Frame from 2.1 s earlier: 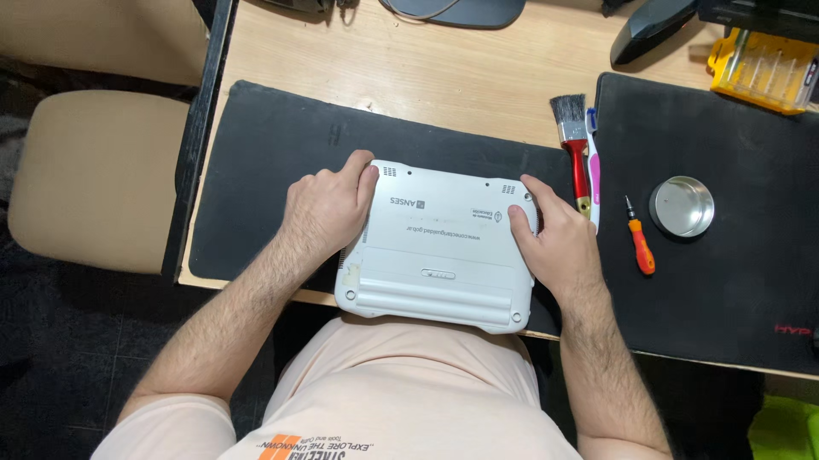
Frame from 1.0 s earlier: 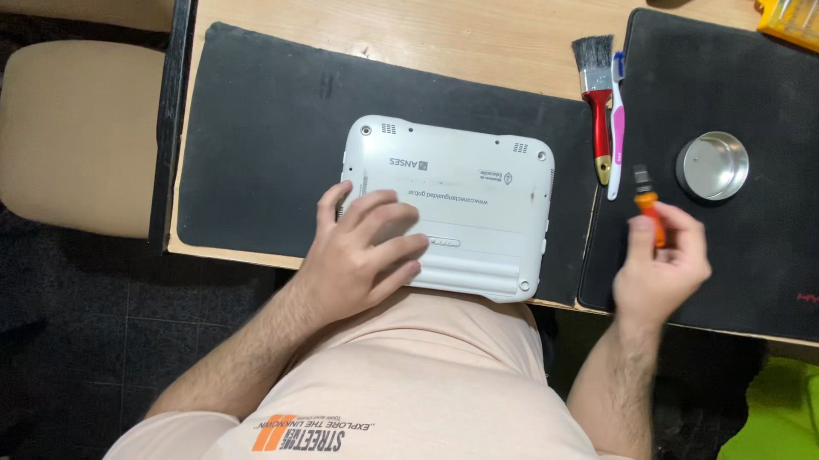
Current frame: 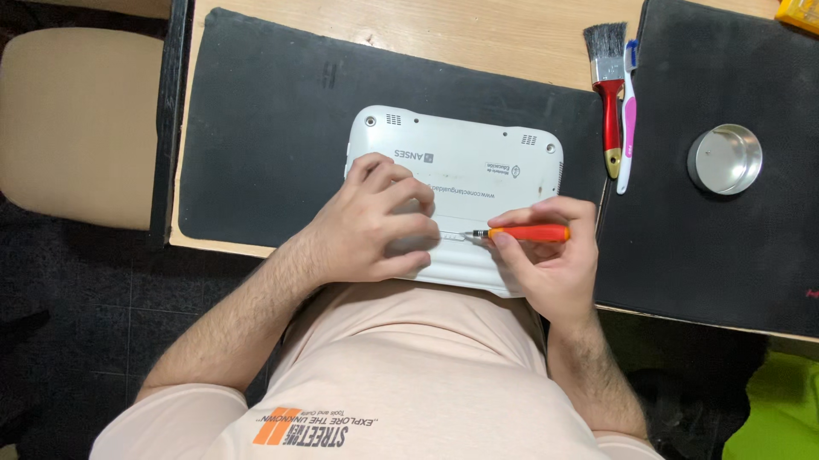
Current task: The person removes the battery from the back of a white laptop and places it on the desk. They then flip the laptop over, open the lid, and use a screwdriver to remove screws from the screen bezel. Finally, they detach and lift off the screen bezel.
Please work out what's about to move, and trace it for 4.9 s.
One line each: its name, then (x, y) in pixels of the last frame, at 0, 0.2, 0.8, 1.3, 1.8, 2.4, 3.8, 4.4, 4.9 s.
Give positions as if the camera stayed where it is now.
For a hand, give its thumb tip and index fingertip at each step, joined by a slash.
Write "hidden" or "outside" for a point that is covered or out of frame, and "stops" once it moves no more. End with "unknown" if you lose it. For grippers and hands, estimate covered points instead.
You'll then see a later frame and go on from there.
laptop battery: (452, 263) (452, 263) (452, 263) (452, 263) (452, 263) (452, 263) (459, 270) (444, 274) (236, 126)
orange-handled screwdriver: (520, 234) (515, 235) (513, 237) (508, 238) (522, 231) (533, 210) (524, 203) (582, 202) (574, 205)
left hand: (434, 255)/(428, 235) (428, 246)/(424, 233) (435, 232)/(429, 230) (434, 226)/(430, 222) (434, 230)/(452, 201) (433, 232)/(451, 199) (439, 285)/(443, 247) (410, 266)/(410, 267) (264, 162)/(222, 114)
right hand: (498, 233)/(537, 209) (497, 234)/(525, 226) (493, 236)/(523, 232) (484, 237)/(516, 233) (492, 232)/(556, 199) (516, 214)/(542, 172) (506, 209)/(526, 164) (573, 191)/(567, 174) (565, 193)/(562, 172)

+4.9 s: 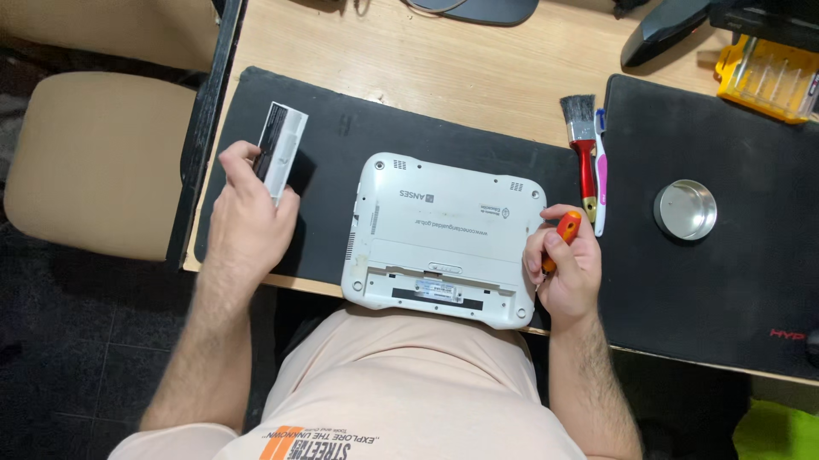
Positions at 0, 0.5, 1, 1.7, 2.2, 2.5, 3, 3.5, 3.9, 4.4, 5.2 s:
laptop battery: (274, 164) (284, 160) (284, 167) (242, 142) (231, 120) (237, 85) (244, 46) (249, 56) (303, 88) (301, 79) (315, 31)
orange-handled screwdriver: (559, 243) (559, 242) (569, 251) (585, 271) (584, 268) stops
left hand: (285, 196)/(253, 154) (289, 200)/(268, 147) (292, 211)/(266, 166) (250, 189)/(230, 170) (241, 177)/(232, 160) (253, 141)/(238, 128) (260, 111)/(239, 94) (261, 120)/(240, 87) (241, 109)/(270, 84) (354, 151)/(321, 85) (365, 100)/(334, 36)
right hand: (550, 233)/(548, 214) (549, 233)/(547, 214) (562, 238)/(563, 215) (581, 254)/(583, 241) (577, 251)/(580, 239) (576, 252)/(579, 241) stops

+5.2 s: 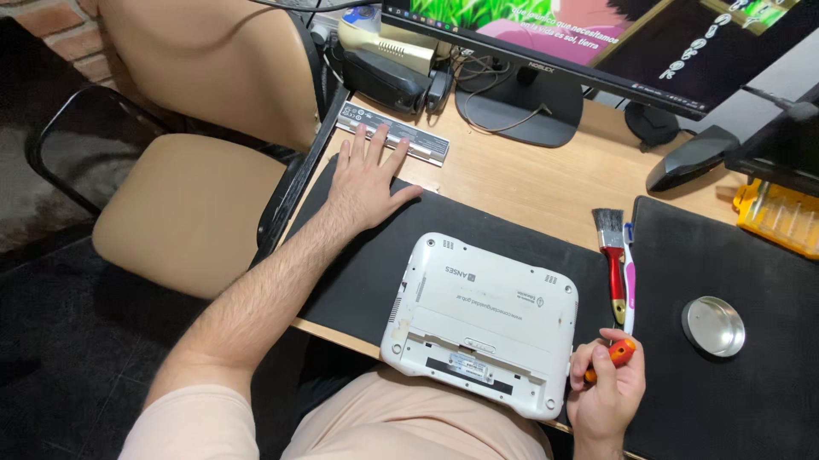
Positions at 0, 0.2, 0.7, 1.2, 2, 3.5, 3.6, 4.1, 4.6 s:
white laptop: (480, 325) (480, 325) (480, 325) (480, 325) (478, 317) (514, 299) (522, 300) (495, 340) (484, 341)
orange-handled screwdriver: (609, 362) (611, 361) (610, 362) (611, 358) (620, 363) (652, 383) (670, 376) (639, 360) (615, 342)
left hand: (422, 188)/(405, 138) (423, 182)/(406, 132) (423, 184)/(407, 129) (429, 284)/(428, 239) (434, 302)/(425, 254) (427, 352)/(448, 268) (423, 331)/(449, 267) (451, 252)/(430, 244) (451, 255)/(430, 253)
right hand: (600, 343)/(598, 337) (600, 344)/(599, 337) (601, 347)/(600, 339) (605, 344)/(603, 321) (621, 350)/(618, 327) (594, 348)/(643, 373) (614, 341)/(657, 365) (595, 337)/(631, 348) (572, 330)/(604, 341)

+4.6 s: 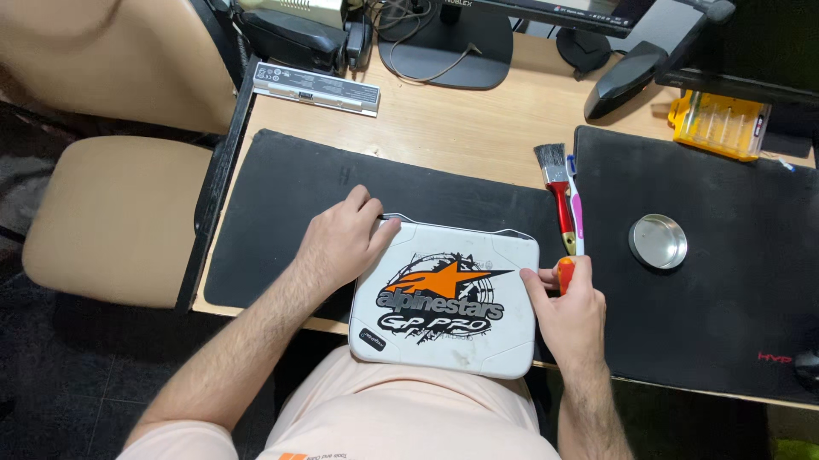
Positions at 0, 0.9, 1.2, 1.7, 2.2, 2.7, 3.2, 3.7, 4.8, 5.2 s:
white laptop: (445, 296) (445, 296) (448, 297) (454, 260) (455, 241) (448, 284) (432, 344) stops
orange-handled screwdriver: (566, 275) (579, 310) (579, 307) (575, 314) (577, 312) (610, 354) (611, 413) (594, 395) (561, 216) (551, 226)
left hand: (396, 219)/(377, 220) (347, 362)/(386, 277) (342, 357)/(381, 276) (366, 174)/(385, 162) (377, 167)/(400, 162) (361, 211)/(386, 210) (362, 282)/(355, 294) (364, 301)/(350, 264) (440, 223)/(424, 217) (438, 222)/(425, 217)
right hand: (524, 271)/(556, 276) (552, 299)/(567, 306) (557, 299)/(561, 305) (538, 310)/(566, 310) (538, 309)/(566, 308) (564, 357)/(601, 354) (563, 422)/(588, 418) (537, 420)/(574, 401) (543, 213)/(557, 199) (534, 217)/(542, 210)

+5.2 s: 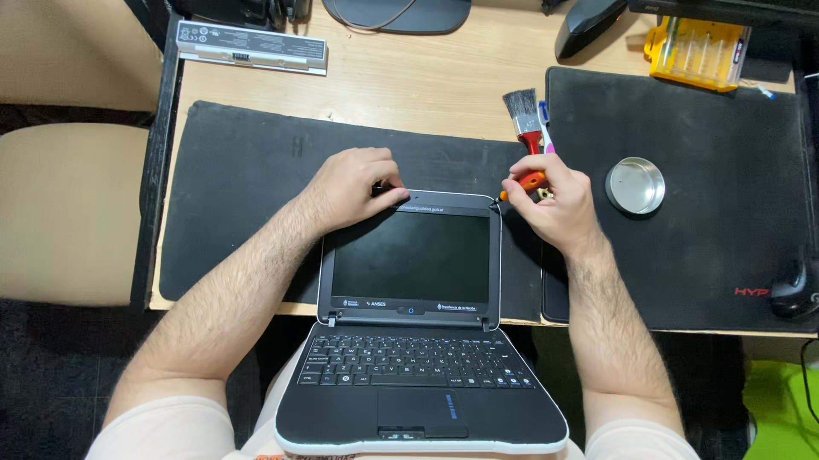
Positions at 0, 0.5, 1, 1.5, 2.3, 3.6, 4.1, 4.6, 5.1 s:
left hand: (406, 192)/(392, 188) (406, 192)/(393, 188) (405, 193)/(393, 189) (406, 193)/(392, 187) (384, 190)/(379, 188) stops
right hand: (505, 178)/(513, 169) (504, 184)/(509, 176) (528, 185)/(530, 171) (536, 174)/(518, 175) (535, 168)/(514, 153) (528, 174)/(519, 169) (534, 167)/(504, 160) (520, 185)/(514, 163) (534, 157)/(503, 154)

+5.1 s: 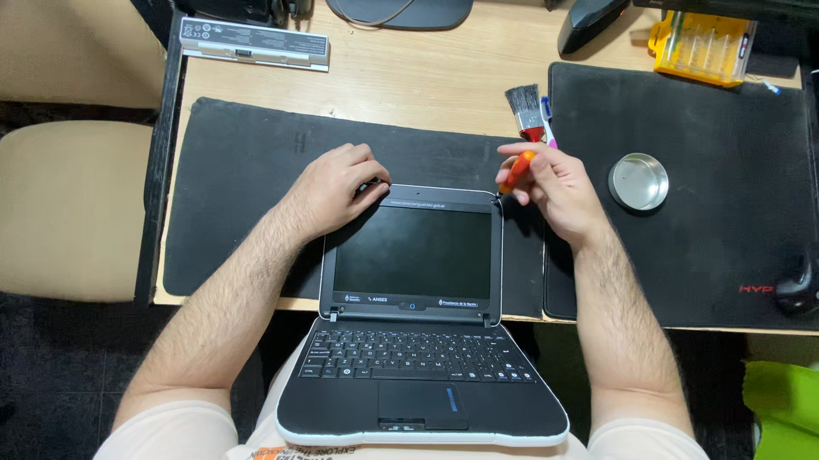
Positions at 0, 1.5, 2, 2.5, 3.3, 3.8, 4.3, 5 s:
orange-handled screwdriver: (516, 174) (727, 152) (667, 159) (494, 134) (360, 151) (343, 160) (333, 162) (344, 170)
round metal tin: (637, 181) (637, 181) (630, 177) (483, 160) (475, 158) stops
left hand: (384, 185)/(381, 181) (384, 184)/(380, 183) (384, 184)/(382, 183) (384, 186)/(380, 180) (327, 195)/(339, 186) (328, 197)/(337, 185) (333, 195)/(332, 188) (336, 194)/(332, 187)
right hand: (535, 152)/(504, 150) (714, 149)/(734, 128) (605, 199)/(638, 155) (472, 196)/(491, 145) (353, 169)/(348, 105) (338, 170)/(335, 139) (332, 158)/(316, 145) (332, 172)/(331, 156)

